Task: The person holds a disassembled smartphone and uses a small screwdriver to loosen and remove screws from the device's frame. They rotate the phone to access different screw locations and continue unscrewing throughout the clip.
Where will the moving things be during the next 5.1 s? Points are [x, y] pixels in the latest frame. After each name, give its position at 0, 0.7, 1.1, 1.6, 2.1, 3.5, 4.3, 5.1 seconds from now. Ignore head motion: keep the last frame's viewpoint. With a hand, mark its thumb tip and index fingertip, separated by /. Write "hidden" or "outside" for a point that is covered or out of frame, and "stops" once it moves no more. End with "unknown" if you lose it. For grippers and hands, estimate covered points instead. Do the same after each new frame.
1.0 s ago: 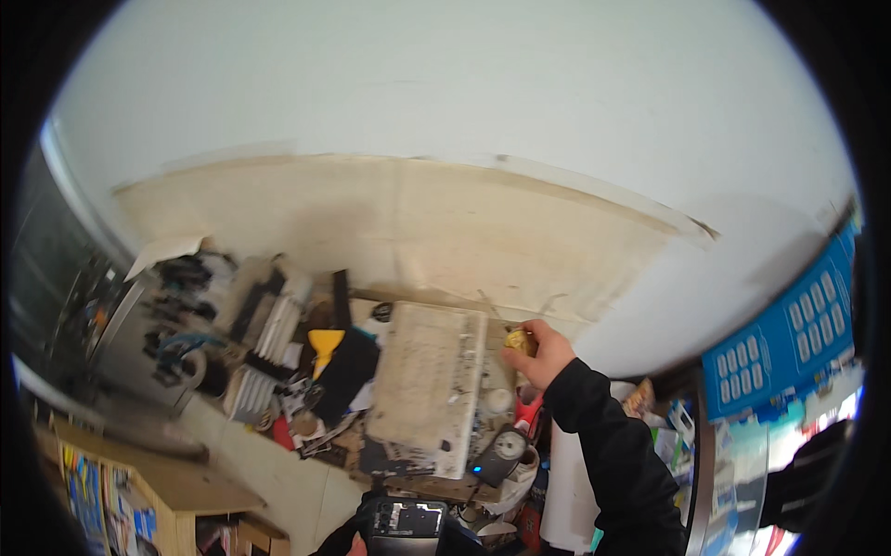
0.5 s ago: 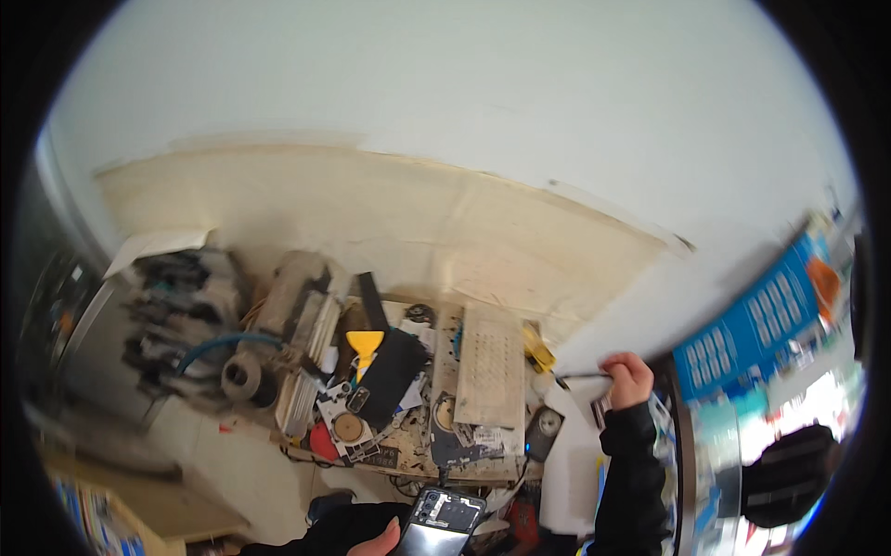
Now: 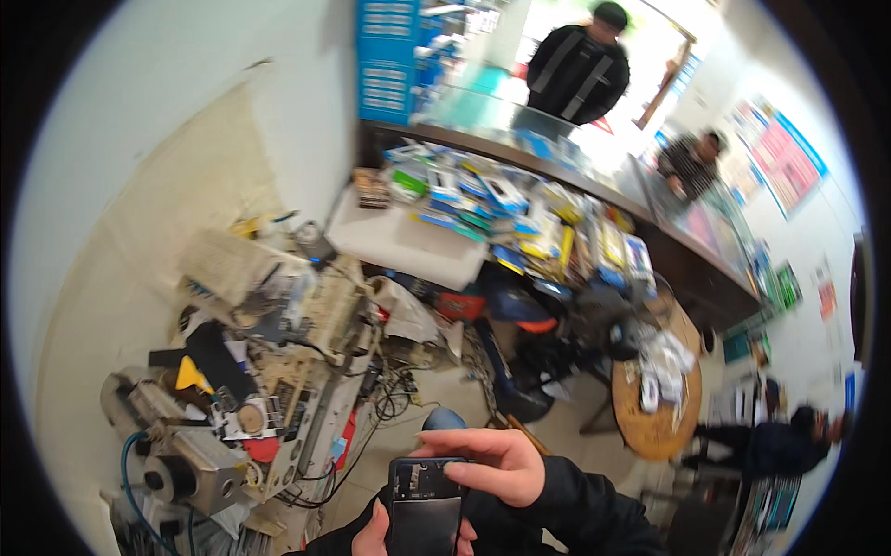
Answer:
disassembled smartphone: [425, 514] [541, 542] outside outside outside [322, 547] outside [741, 513]
black phone back cover: [216, 359] [216, 359] [216, 359] [216, 359] [216, 359] [206, 340] outside [746, 521]
left hand: [368, 496]/[464, 510] [512, 533]/[554, 543] outside/[536, 553] outside [363, 554]/[443, 553] outside outside [754, 502]/[732, 516]
right hand: [454, 464]/[425, 433] [556, 503]/[541, 494] [542, 516]/[531, 504] [465, 535]/[456, 526] [453, 497]/[439, 501] [207, 368]/[221, 304] outside [730, 528]/[726, 529]

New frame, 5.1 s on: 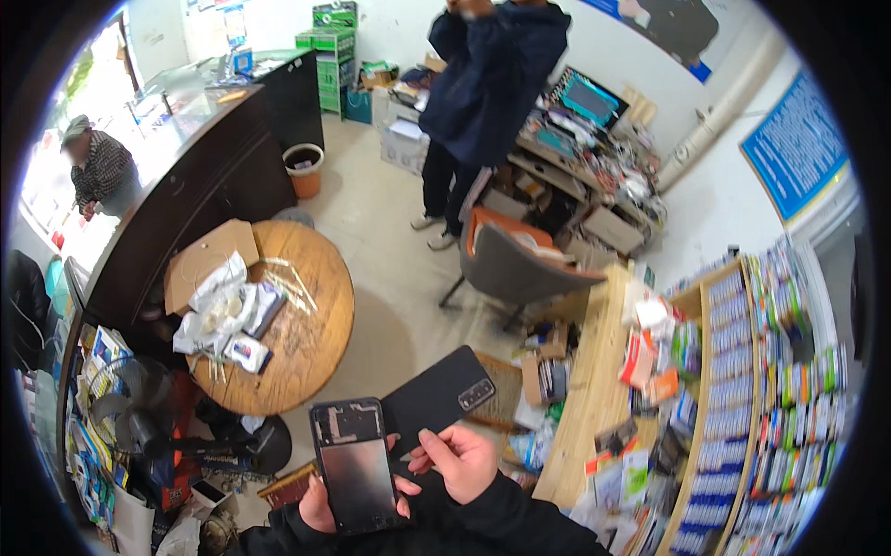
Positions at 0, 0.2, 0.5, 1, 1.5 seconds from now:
disassembled smartphone: [355, 466] [364, 359] [399, 251] [385, 164] [332, 102]
black phone back cover: [434, 399] [438, 301] [431, 205] [405, 140] [342, 86]
left hand: [307, 477]/[385, 437] [341, 365]/[393, 351] [400, 239]/[410, 261] [377, 145]/[397, 177] [324, 92]/[345, 109]
right hand: [423, 439]/[419, 448] [431, 350]/[427, 363] [444, 240]/[451, 249] [437, 166]/[438, 163] [355, 106]/[360, 107]

